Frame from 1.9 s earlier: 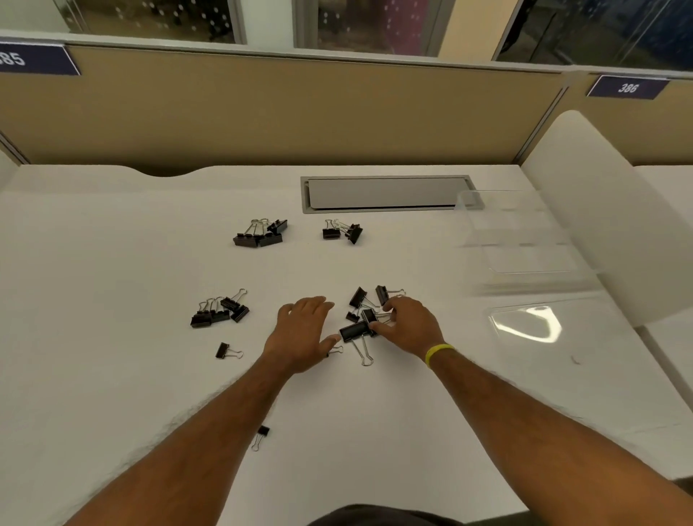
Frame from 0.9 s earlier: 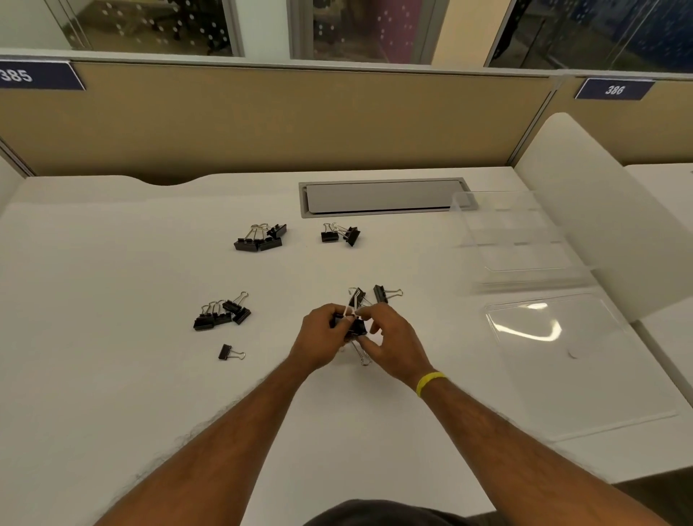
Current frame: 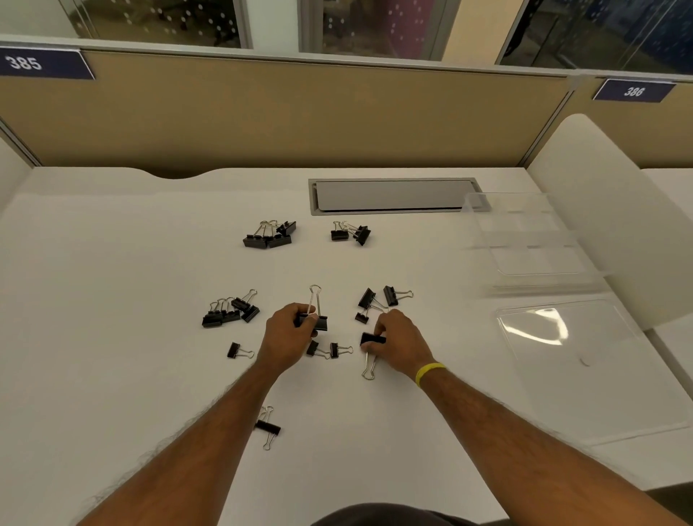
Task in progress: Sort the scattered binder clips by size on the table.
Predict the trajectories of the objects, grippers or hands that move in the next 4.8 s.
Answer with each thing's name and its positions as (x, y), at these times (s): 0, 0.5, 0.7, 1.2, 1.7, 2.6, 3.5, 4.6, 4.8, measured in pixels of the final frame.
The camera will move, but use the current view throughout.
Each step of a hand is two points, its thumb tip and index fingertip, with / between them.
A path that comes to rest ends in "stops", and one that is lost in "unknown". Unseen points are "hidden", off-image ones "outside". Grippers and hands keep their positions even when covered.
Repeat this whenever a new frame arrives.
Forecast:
large black binder clip: (315, 322) (316, 317) (316, 316) (315, 314) (312, 306) (255, 233) (260, 234) hidden hidden
large black binder clip: (372, 341) (387, 349) (389, 349) (391, 348) (395, 321) (284, 223) (276, 229) hidden hidden
small black binder clip: (313, 348) (313, 348) (313, 348) (313, 348) (313, 348) (313, 348) (313, 348) (316, 364) (317, 367)
left hand: (311, 314)/(312, 310) (312, 310)/(313, 307) (312, 309)/(313, 306) (312, 307)/(313, 305) (308, 300)/(309, 295) (251, 220)/(250, 226) (262, 243)/(254, 233) (313, 368)/(322, 344) (312, 369)/(318, 361)
right hand: (363, 347)/(380, 337) (382, 359)/(389, 344) (384, 358)/(389, 339) (389, 359)/(378, 342) (390, 338)/(394, 312) (275, 228)/(284, 221) (284, 253)/(294, 231) (335, 365)/(336, 340) (333, 367)/(334, 352)

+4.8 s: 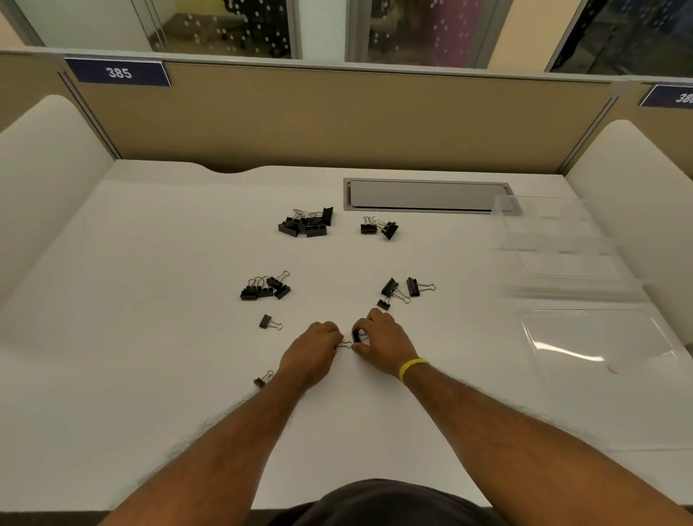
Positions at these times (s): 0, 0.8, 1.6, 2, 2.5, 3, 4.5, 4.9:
small black binder clip: (338, 344) (260, 320) stops
small black binder clip: (361, 336) (289, 322) (275, 324) stops
small black binder clip: (383, 305) (383, 305) (383, 305) (383, 305) (379, 321) (382, 320) (270, 336) (270, 336)
left hand: (333, 344)/(340, 338) (259, 326)/(257, 312) (268, 327)/(263, 310) (320, 330)/(322, 311) (345, 328)/(347, 314) (342, 331)/(344, 316) (256, 347)/(252, 314) (260, 341)/(254, 314)
right hand: (353, 345)/(355, 333) (282, 331)/(289, 322) (290, 332)/(296, 310) (344, 326)/(351, 300) (375, 327)/(373, 317) (372, 319)/(382, 313) (268, 343)/(279, 310) (301, 350)/(309, 316)

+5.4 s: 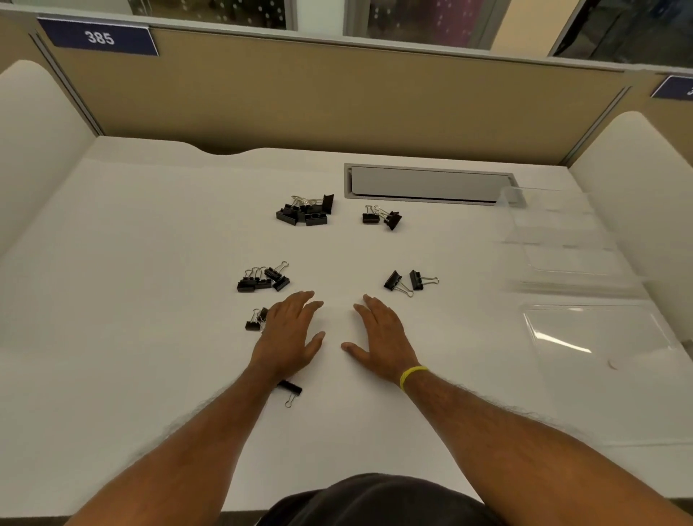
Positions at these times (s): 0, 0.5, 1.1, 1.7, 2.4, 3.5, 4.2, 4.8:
medium black binder clip: (393, 281) (393, 281) (395, 282) (362, 220) stops
medium black binder clip: (417, 280) (417, 280) (417, 274) (396, 222) (381, 224) stops
left hand: (323, 333)/(320, 305) (376, 314)/(379, 278) (392, 285)/(401, 268) (369, 221)/(360, 214) (370, 227)/(357, 208) (369, 302)/(349, 266) (339, 347)/(317, 301) (266, 364)/(267, 342)
right hand: (346, 339)/(360, 301) (402, 302)/(415, 273) (421, 281)/(420, 264) (397, 229)/(399, 212) (384, 235)/(378, 212) (383, 297)/(394, 259) (347, 342)/(362, 298) (297, 378)/(301, 351)

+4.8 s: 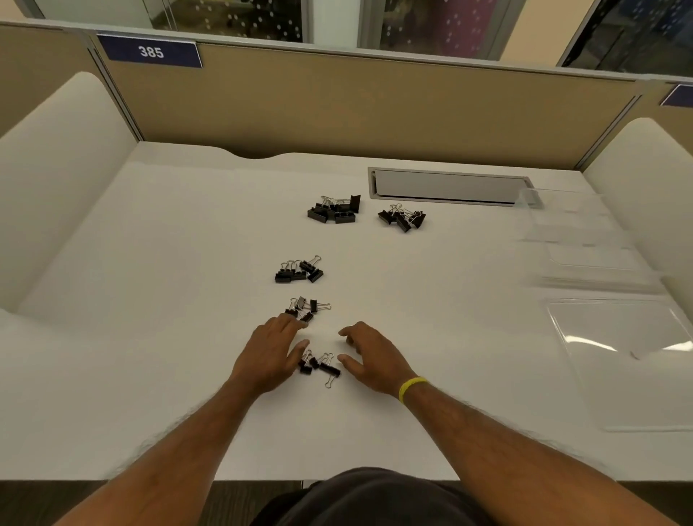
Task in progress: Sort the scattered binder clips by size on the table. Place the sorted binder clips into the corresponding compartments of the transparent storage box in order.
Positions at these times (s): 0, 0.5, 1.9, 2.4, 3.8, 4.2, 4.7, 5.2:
bunch of tiny black binder clips: (318, 367) (323, 361) (321, 357) (333, 360) (370, 335) (440, 313) (552, 291) (609, 255)
left hand: (309, 345)/(307, 327) (324, 370)/(319, 349) (297, 334)/(305, 334) (301, 329)/(297, 346) (347, 313)/(362, 311) (425, 277)/(447, 279) (596, 260)/(588, 244) (610, 232)/(591, 230)
right hand: (337, 360)/(339, 336) (325, 370)/(326, 350) (332, 360)/(337, 352) (349, 340)/(343, 345) (402, 321)/(386, 319) (486, 295)/(449, 288) (570, 271)/(547, 263) (660, 225)/(626, 230)

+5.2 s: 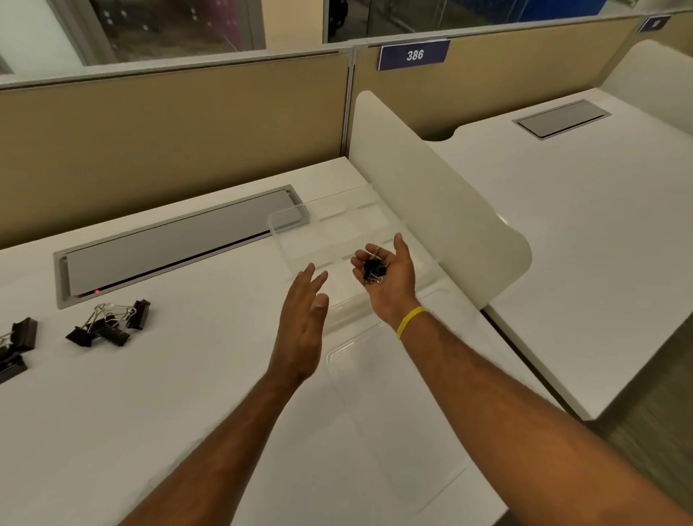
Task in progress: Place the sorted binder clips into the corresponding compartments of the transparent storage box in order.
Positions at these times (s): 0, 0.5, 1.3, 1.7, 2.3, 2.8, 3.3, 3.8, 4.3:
left hand: (321, 293)/(324, 271) (315, 292)/(317, 274) (271, 412)/(239, 347) (157, 521)/(118, 433) outside outside outside outside outside
right hand: (394, 233)/(367, 248) (398, 214)/(370, 226) (289, 375)/(303, 313) (179, 482)/(203, 396) outside/(22, 513) outside outside outside outside

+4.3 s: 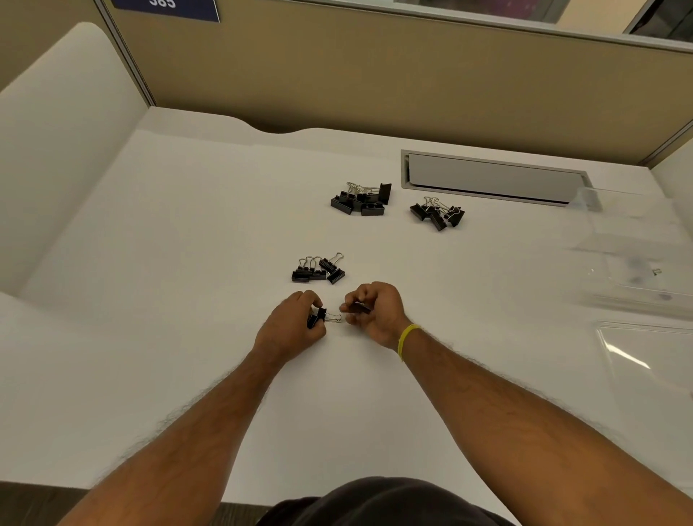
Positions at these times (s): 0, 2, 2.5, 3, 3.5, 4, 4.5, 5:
bunch of small black binder clips: (327, 314) (467, 297) (519, 290) (568, 284) (608, 278) stops
right hand: (364, 299)/(362, 299) (483, 279)/(473, 278) unknown

